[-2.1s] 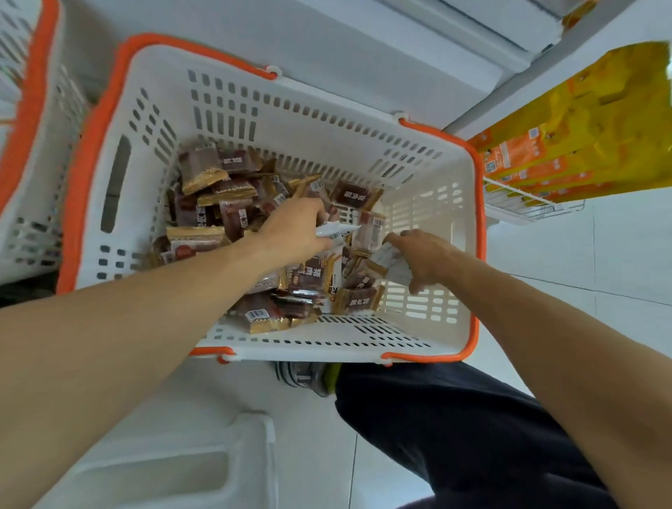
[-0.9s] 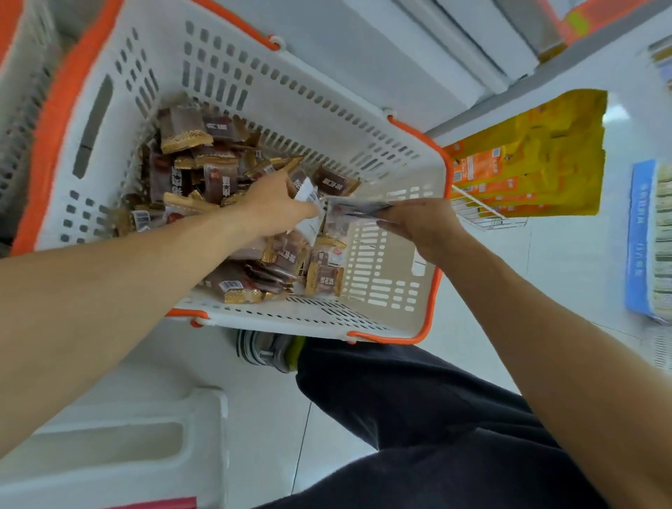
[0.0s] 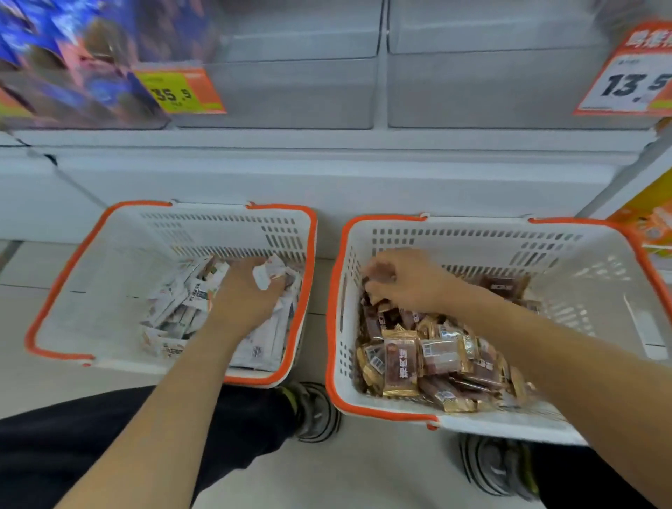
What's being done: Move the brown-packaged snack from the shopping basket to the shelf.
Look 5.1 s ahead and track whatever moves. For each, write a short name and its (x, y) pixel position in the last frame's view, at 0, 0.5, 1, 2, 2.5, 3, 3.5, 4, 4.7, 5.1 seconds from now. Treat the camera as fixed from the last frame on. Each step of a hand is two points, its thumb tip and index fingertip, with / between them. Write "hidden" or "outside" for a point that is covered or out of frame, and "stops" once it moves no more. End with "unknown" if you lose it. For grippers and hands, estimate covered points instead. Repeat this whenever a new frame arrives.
white snack packet with orange sticks: hidden hidden hidden (450, 282) (477, 320) (470, 325) (469, 319) (462, 345) stops
white snack packet: hidden hidden hidden (561, 312) (561, 312) (545, 305) (582, 325) (537, 348) (538, 343) (539, 341)
left hand: (282, 276)/(263, 253) (491, 341)/(476, 319) (505, 350)/(498, 329) (440, 276)/(428, 288) (472, 306)/(468, 307) (463, 310)/(463, 311) (478, 311)/(474, 314) (468, 336)/(462, 334) stops
right hand: (362, 287)/(358, 281) (518, 358)/(524, 308) (521, 372)/(527, 321) (527, 348)/(528, 333) (517, 340)/(513, 307) (506, 325)/(507, 330) (470, 315)/(473, 316) (507, 378)/(503, 361) (497, 388)/(495, 360) (507, 338)/(515, 330)

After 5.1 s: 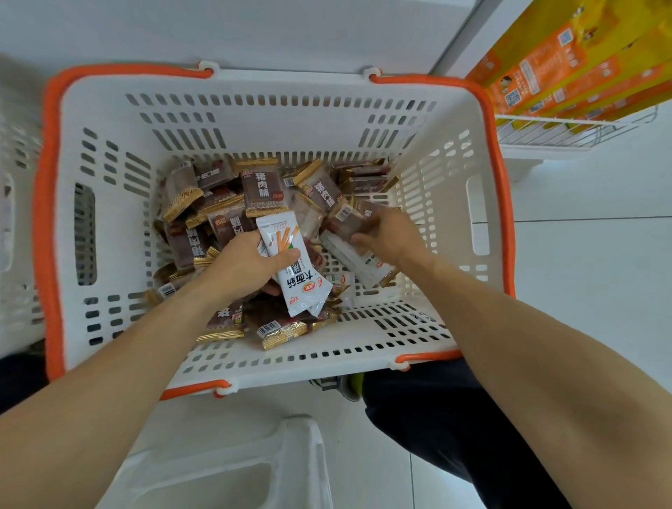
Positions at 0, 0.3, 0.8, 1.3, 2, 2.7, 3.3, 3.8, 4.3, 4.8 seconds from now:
white snack packet with orange sticks: (292, 262) (294, 264) (291, 264) (266, 245) outside hidden hidden hidden hidden hidden
white snack packet: (317, 302) (322, 305) (321, 304) (311, 320) hidden hidden hidden hidden hidden hidden
white snack packet with barcode: (355, 258) (349, 249) (340, 254) (386, 232) outside hidden hidden hidden hidden hidden
left hand: (295, 251)/(294, 248) (296, 252)/(294, 250) (293, 253)/(292, 249) (270, 230)/(270, 232) outside outside (207, 305)/(200, 263) (259, 289)/(229, 230) (239, 221)/(211, 227) (266, 266)/(272, 238)
right hand: (353, 240)/(364, 229) (354, 254)/(366, 238) (340, 294)/(348, 249) (384, 253)/(388, 230) outside (106, 214)/(111, 193) (285, 262)/(259, 231) (314, 241)/(315, 182) (264, 268)/(273, 222) (270, 240)/(251, 186)

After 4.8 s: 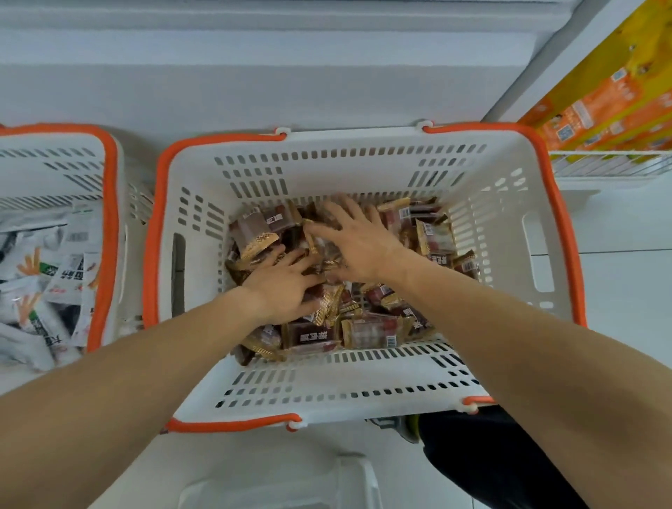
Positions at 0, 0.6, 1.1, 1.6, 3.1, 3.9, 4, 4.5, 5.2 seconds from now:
white snack packet with orange sticks: hidden (350, 273) (350, 273) (295, 203) (42, 323) stops
left hand: (324, 299)/(327, 273) (347, 299)/(354, 258) (340, 259)/(343, 262) (302, 200)/(298, 193) (301, 346)/(292, 287) (304, 243)/(270, 200) (291, 265)/(262, 224) (276, 322)/(267, 288) (278, 335)/(279, 293)
right hand: (328, 275)/(311, 226) (392, 286)/(382, 256) (412, 285)/(410, 250) (311, 232)/(315, 231) (343, 300)/(319, 242) (324, 251)/(316, 208) (295, 282)/(286, 245) (313, 300)/(297, 278) (308, 319)/(305, 295)

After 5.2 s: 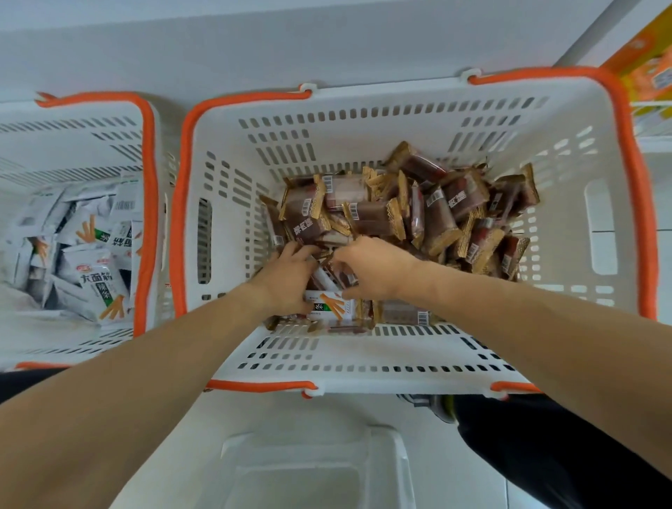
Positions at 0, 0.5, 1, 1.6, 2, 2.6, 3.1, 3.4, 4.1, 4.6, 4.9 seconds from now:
bunch of white snack packets: (330, 304) (323, 302) (285, 242) (249, 278) (269, 290) (265, 282) (142, 239) (80, 236) (104, 288) stops
white snack packet with orange sticks: hidden hidden (340, 310) (340, 310) (340, 310) (332, 285) (172, 215) (88, 243) (113, 245) stops
left hand: (313, 307)/(314, 266) (310, 312)/(309, 291) (289, 241)/(265, 238) (238, 273)/(221, 256) (251, 283)/(241, 275) (245, 280)/(239, 273) (111, 234)/(115, 210) (9, 256)/outside (327, 247)/(326, 231) (384, 238)/(384, 176) (343, 268)/(340, 217)
right hand: (343, 293)/(340, 268) (343, 322)/(333, 274) (328, 264)/(331, 252) (325, 290)/(323, 282) (339, 303)/(329, 282) (330, 293)/(339, 275) (134, 227)/(178, 189) (91, 267)/(72, 175) (337, 341)/(317, 281) (401, 249)/(438, 186) (398, 269)/(397, 222)

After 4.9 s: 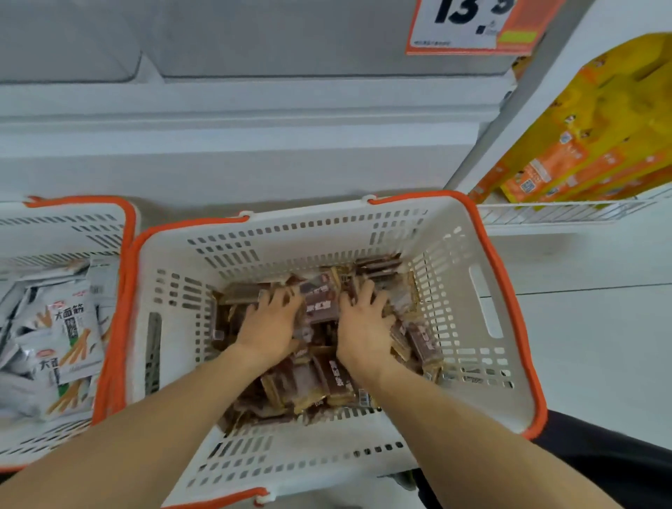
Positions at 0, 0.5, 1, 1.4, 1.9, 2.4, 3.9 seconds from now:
bunch of brown snack packets: hidden hidden (291, 351) (239, 362) (93, 223) outside (289, 357)
brown snack packet with gold edges: hidden hidden hidden (305, 318) (221, 152) (134, 95) hidden
left hand: (304, 338)/(301, 292) (300, 386)/(280, 356) (304, 355)/(297, 359) (244, 335)/(244, 334) (9, 229)/(117, 204) outside/(28, 83) (306, 352)/(304, 349)
right hand: (353, 337)/(350, 295) (325, 365)/(317, 302) (347, 358)/(351, 340) (312, 356)/(300, 324) (247, 151)/(237, 156) (142, 120)/(189, 74) (303, 367)/(306, 345)

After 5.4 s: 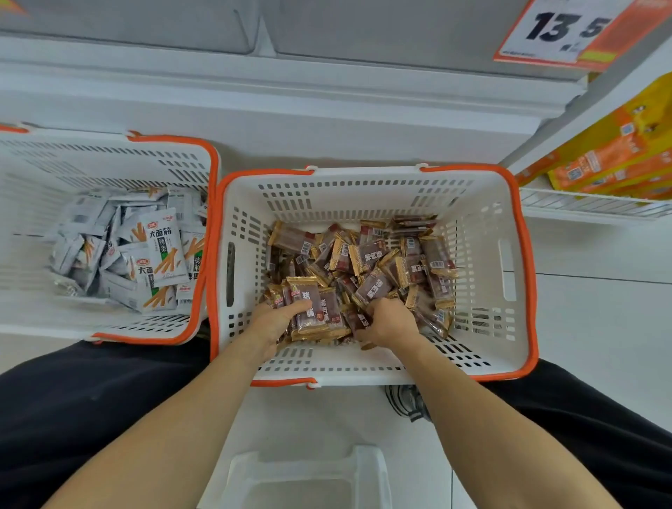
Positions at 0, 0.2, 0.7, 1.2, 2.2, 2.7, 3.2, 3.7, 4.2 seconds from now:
bunch of brown snack packets: (313, 310) (315, 308) (300, 232) (91, 115) (267, 73) (283, 73) (293, 95) (278, 75) (258, 104)
brown snack packet with gold edges: (362, 320) (361, 316) (340, 187) (157, 67) (334, 54) (324, 52) (376, 51) (366, 46) (388, 12)
left hand: (317, 302)/(307, 299) (326, 297)/(312, 296) (312, 219)/(322, 229) (115, 71)/(192, 87) (233, 15)/(254, 29) (265, 25)/(282, 44) (282, 67)/(308, 93) (270, 60)/(272, 39) (268, 67)/(283, 78)
right hand: (353, 334)/(374, 329) (359, 335)/(371, 330) (341, 208)/(331, 186) (213, 102)/outside (318, 104)/(304, 67) (316, 92)/(312, 60) (353, 88)/(327, 70) (339, 73)/(319, 71) (377, 49)/(377, 36)

